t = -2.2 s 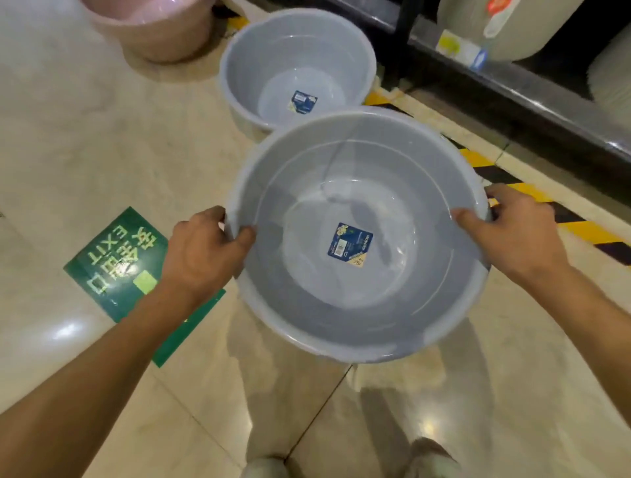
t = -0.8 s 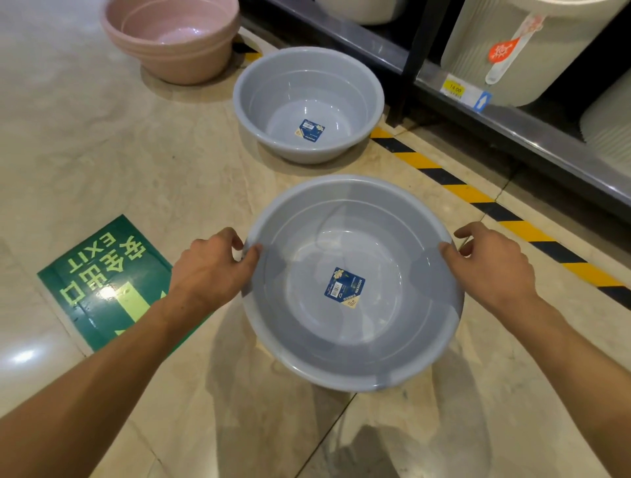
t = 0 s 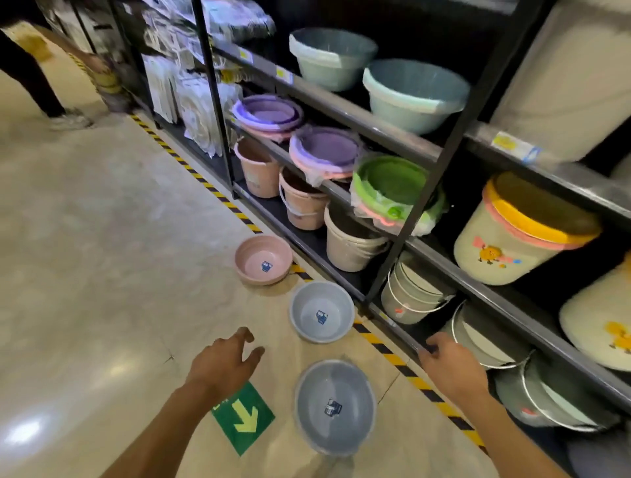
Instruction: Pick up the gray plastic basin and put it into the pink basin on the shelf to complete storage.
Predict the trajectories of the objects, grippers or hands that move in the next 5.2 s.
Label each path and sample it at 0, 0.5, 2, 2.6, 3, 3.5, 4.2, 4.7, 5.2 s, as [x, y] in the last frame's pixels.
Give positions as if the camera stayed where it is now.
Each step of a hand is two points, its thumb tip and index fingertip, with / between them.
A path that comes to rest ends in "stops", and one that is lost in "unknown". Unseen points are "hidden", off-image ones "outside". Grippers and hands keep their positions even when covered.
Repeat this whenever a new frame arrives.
gray plastic basin: [321, 311] [321, 311] [320, 314] [322, 316] [332, 314] [347, 381] [334, 410] [335, 410] [343, 376]
left hand: [263, 344]/[252, 337] [249, 283]/[242, 272] [304, 293]/[302, 282] [303, 295]/[302, 288] [312, 291]/[311, 285] [334, 340]/[337, 331] [328, 370]/[332, 360] [327, 370]/[330, 364] [329, 340]/[331, 334]
right hand: [423, 349]/[429, 345] [373, 299]/[378, 300] [336, 329]/[345, 334] [340, 335]/[345, 340] [349, 338]/[356, 343] [355, 415]/[367, 427] [335, 451]/[343, 461] [332, 448]/[337, 459] [347, 410]/[352, 418]

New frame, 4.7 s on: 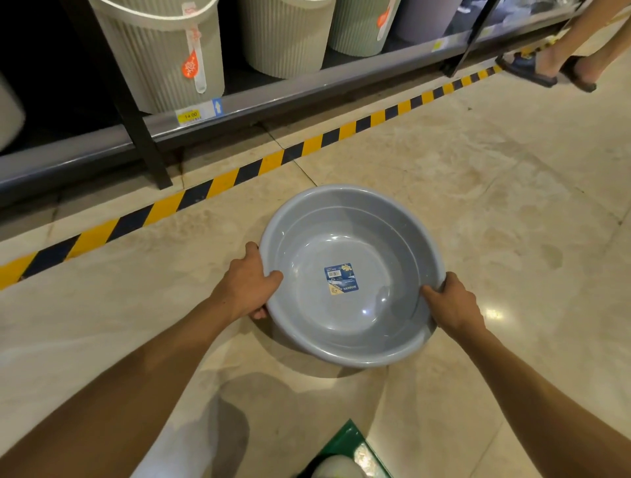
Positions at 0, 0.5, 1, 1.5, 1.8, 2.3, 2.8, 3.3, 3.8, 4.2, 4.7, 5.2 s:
gray plastic basin: [351, 276] [299, 234] [48, 214] outside outside outside outside outside outside outside hidden hidden
left hand: [279, 271]/[265, 261] [209, 241]/[192, 232] outside unknown
right hand: [423, 289]/[434, 284] [383, 235]/[391, 231] [184, 170]/[196, 161] outside outside outside outside outside outside outside unknown

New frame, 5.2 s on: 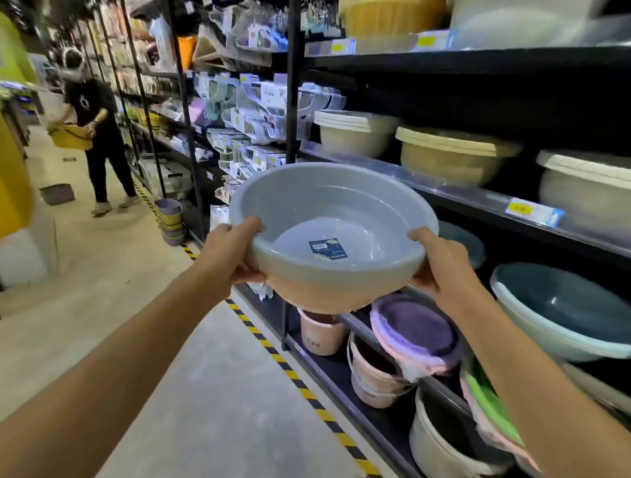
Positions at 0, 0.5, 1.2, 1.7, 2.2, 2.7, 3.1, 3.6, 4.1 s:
gray plastic basin: hidden hidden hidden hidden [319, 216] [337, 212] [342, 221] [338, 215] [339, 212]
gray plastic basin: [333, 227] [306, 225] [314, 209] [322, 200] [330, 194] [344, 195] [351, 202] [346, 197] [347, 196]
pink plastic basin: [333, 296] [296, 274] [306, 229] [309, 212] [310, 206] [326, 208] [332, 215] [329, 209] [330, 207]
left hand: [261, 223]/[255, 232] [243, 221]/[238, 229] [275, 206]/[272, 210] [292, 199]/[290, 201] [306, 191]/[306, 194] [322, 188]/[321, 193] [327, 195]/[327, 201] [323, 200]/[323, 202] [327, 207]/[326, 200]
right hand: [407, 233]/[409, 245] [372, 231]/[373, 243] [355, 217]/[355, 222] [351, 208]/[351, 212] [355, 204]/[355, 209] [369, 203]/[372, 211] [372, 208]/[380, 218] [358, 208]/[375, 220] [343, 215]/[361, 229]

